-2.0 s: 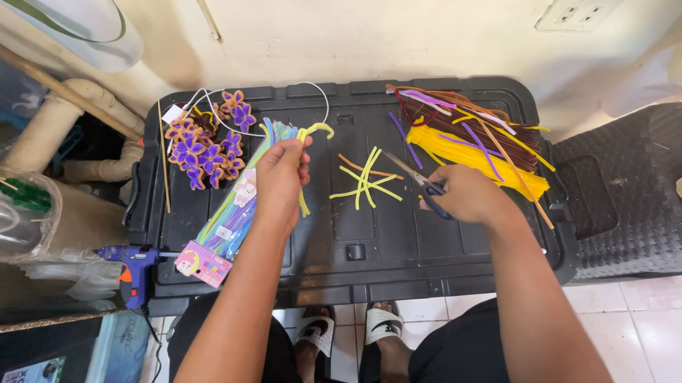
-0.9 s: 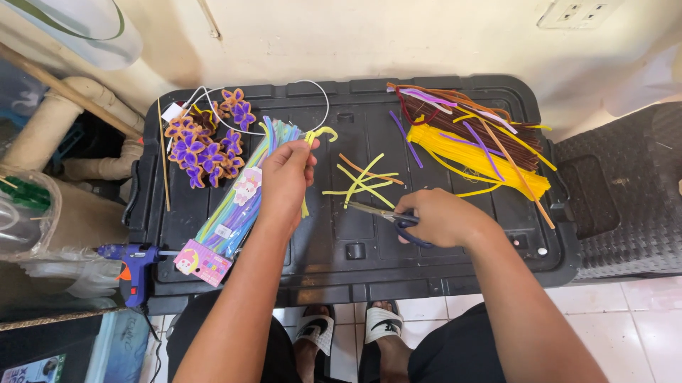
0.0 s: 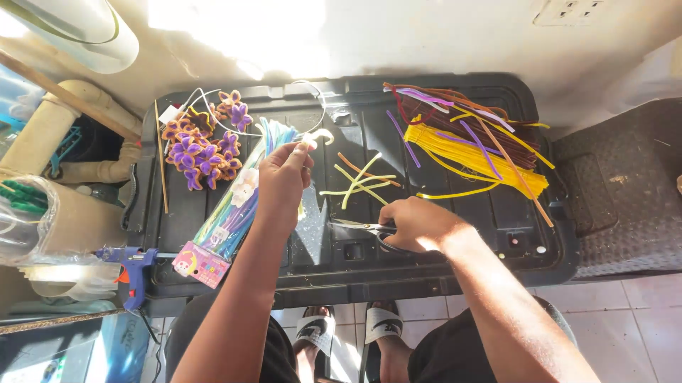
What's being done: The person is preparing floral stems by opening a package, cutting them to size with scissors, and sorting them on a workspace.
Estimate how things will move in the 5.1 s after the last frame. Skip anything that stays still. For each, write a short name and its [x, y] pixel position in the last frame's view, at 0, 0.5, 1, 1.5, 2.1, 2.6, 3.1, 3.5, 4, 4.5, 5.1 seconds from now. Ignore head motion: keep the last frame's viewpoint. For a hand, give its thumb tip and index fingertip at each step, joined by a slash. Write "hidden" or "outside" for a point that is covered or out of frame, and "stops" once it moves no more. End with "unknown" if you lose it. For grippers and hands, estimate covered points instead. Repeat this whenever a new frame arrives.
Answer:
blue-handled scissors: [377, 229] [402, 217] [407, 217] [395, 210] [378, 183] [372, 195] [369, 196] [367, 189] [357, 181] [353, 179] [392, 170]
short pale yellow pipe cleaner bunch: [306, 155] [304, 156] [303, 156] [304, 152] [321, 149] [347, 174] [357, 181] [354, 174] [346, 181] [343, 183] [333, 191]
left hand: [300, 150]/[315, 148] [300, 149]/[313, 145] [298, 151]/[313, 146] [297, 149]/[310, 144] [318, 148]/[327, 150] [343, 176]/[349, 144] [355, 192]/[370, 149] [352, 173]/[364, 180] [353, 172]/[358, 199] [345, 157]/[357, 178] [333, 171]/[350, 183]
right hand: [388, 245]/[382, 228] [403, 227]/[408, 216] [406, 224]/[415, 219] [401, 222]/[408, 218] [376, 196]/[372, 194] [400, 202]/[381, 210] [424, 210]/[384, 215] [401, 192]/[375, 206] [391, 184]/[382, 193] [388, 176]/[361, 191] [401, 160]/[389, 172]

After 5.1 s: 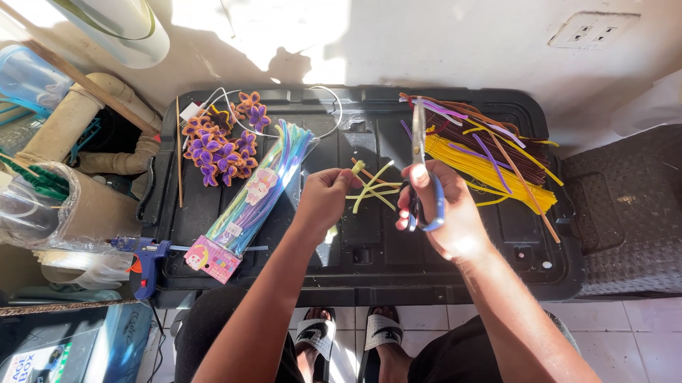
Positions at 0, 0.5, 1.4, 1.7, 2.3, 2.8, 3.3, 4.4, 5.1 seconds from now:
blue-handled scissors: [419, 170] [429, 181] [428, 176] [490, 175] [490, 175] [490, 175] [490, 175] hidden hidden
pack of pastel pipe cleaners: [249, 202] [249, 202] [251, 198] [285, 185] [374, 181] [364, 184] [380, 180] [391, 184] [372, 190]
short pale yellow pipe cleaner bunch: [344, 191] [361, 230] stops
left hand: [346, 172]/[361, 184] [306, 162]/[304, 152] [277, 170]/[261, 158] [302, 173]/[293, 158] [381, 176]/[353, 162] [364, 166]/[360, 171] [359, 155]/[365, 152] [375, 165]/[379, 168] [349, 170]/[352, 176]
right hand: [416, 164]/[402, 175] [425, 196]/[438, 182] [420, 176]/[425, 167] [375, 175]/[373, 166] [398, 158]/[387, 151] [396, 163]/[390, 157] [402, 162]/[391, 152] [412, 155]/[412, 152] [409, 160]/[410, 144]

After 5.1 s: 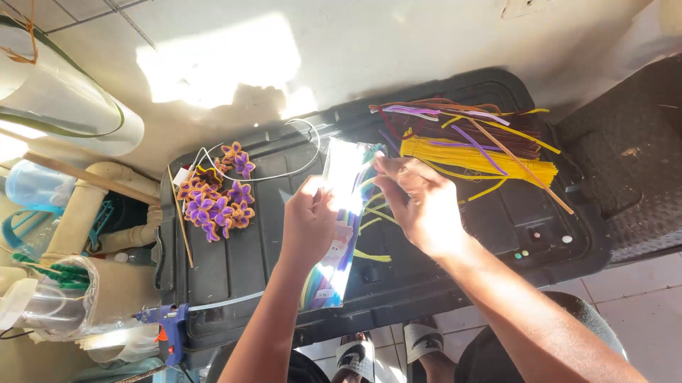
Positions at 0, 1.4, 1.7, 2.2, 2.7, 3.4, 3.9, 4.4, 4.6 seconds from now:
long pale yellow pipe cleaner bunch: hidden [355, 187] [360, 183] [364, 191] [363, 189] [366, 189] [365, 189] [368, 190] [371, 183]
left hand: [328, 200]/[333, 205] [320, 195]/[321, 190] [336, 197]/[328, 191] [357, 202]/[334, 196] [352, 201]/[330, 197] [363, 207]/[339, 197] [361, 204]/[337, 195] [360, 205]/[337, 198] [358, 209]/[335, 199]
right hand: [378, 179]/[372, 165] [377, 185]/[375, 181] [382, 184]/[380, 180] [387, 178]/[380, 166] [381, 191]/[379, 189] [384, 181]/[381, 175] [382, 184]/[378, 173] [384, 182]/[383, 179] [394, 168]/[396, 173]

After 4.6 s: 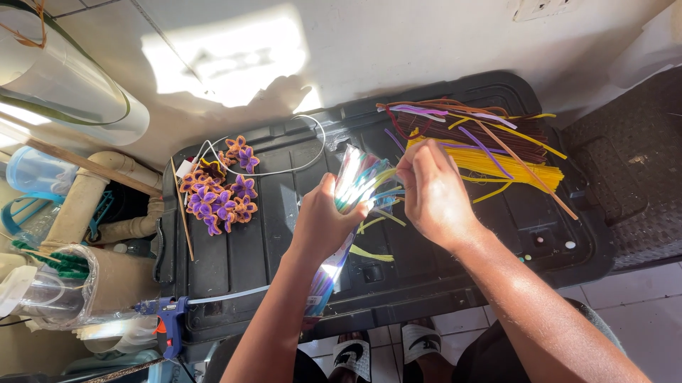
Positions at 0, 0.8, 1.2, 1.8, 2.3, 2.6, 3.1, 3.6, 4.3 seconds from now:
pack of pastel pipe cleaners: [340, 230] [256, 246] stops
short pale yellow pipe cleaner bunch: [364, 253] [364, 253] [364, 253] [343, 250] [351, 244] [333, 235] [361, 217] [396, 172] [330, 192]
long pale yellow pipe cleaner bunch: [378, 182] [504, 97] [327, 190] [275, 171] [313, 193] [320, 211] [334, 217] [341, 212] [347, 200]
left hand: [364, 207]/[341, 197] [307, 185]/[291, 165] [320, 190]/[332, 189] [278, 171]/[294, 185] [317, 195]/[313, 198] [341, 237]/[325, 218] [339, 239]/[331, 222] [347, 230]/[341, 224] [366, 192]/[371, 198]
right hand: [403, 168]/[404, 173] [486, 140]/[481, 151] [361, 242]/[368, 258] [375, 249]/[380, 251] [365, 251]/[370, 248] [343, 249]/[349, 247] [370, 219]/[373, 222] [409, 176]/[412, 178] [353, 209]/[360, 215]

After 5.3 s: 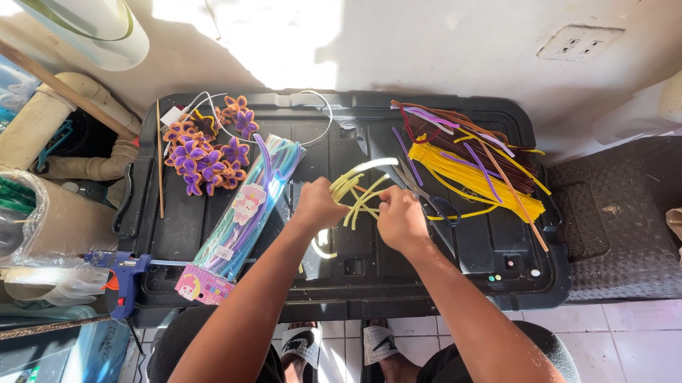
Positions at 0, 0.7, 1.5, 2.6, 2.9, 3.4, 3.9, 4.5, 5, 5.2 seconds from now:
long pale yellow pipe cleaner bunch: [332, 196] [355, 184] [388, 251] [356, 253] [351, 256] [342, 255] [347, 245] [344, 223] [384, 201] [374, 198]
left hand: [348, 211]/[330, 192] [352, 169]/[366, 179] [378, 181]/[398, 189] [379, 186]/[392, 193] [375, 188]/[388, 197] [374, 196]/[387, 206] [386, 208]/[401, 219] [322, 154]/[342, 158] [376, 202]/[381, 202] [345, 183]/[345, 189]
right hand: [385, 204]/[384, 200] [390, 181]/[371, 187] [365, 207]/[351, 209] [394, 180]/[393, 180] [394, 182]/[397, 176] [391, 188]/[381, 182] [397, 191]/[391, 192] [346, 230]/[330, 238] [398, 204]/[389, 225] [406, 193]/[403, 219]

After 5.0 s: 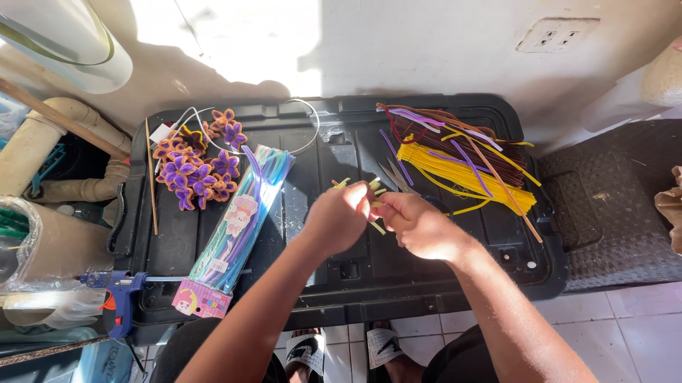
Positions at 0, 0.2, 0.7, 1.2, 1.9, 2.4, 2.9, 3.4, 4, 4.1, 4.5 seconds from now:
long pale yellow pipe cleaner bunch: [373, 204] [363, 202] [376, 208] [371, 200] [348, 209] [323, 173] [360, 228] [362, 228] [358, 228] [355, 228] [358, 216]
left hand: [365, 206]/[370, 205] [333, 189]/[335, 195] [364, 203]/[373, 204] [369, 199]/[367, 191] [302, 161]/[316, 164] [225, 142]/[243, 142] [356, 182]/[366, 183] [356, 190]/[368, 195] [356, 191]/[367, 202] [362, 194]/[370, 203] [353, 185]/[365, 193]
right hand: [386, 206]/[379, 228] [394, 195]/[393, 220] [389, 231]/[373, 213] [376, 193]/[368, 198] [397, 183]/[393, 181] [413, 170]/[406, 177] [384, 188]/[382, 189] [385, 185]/[383, 184] [375, 193]/[374, 195] [381, 192]/[380, 196] [376, 190]/[372, 181]

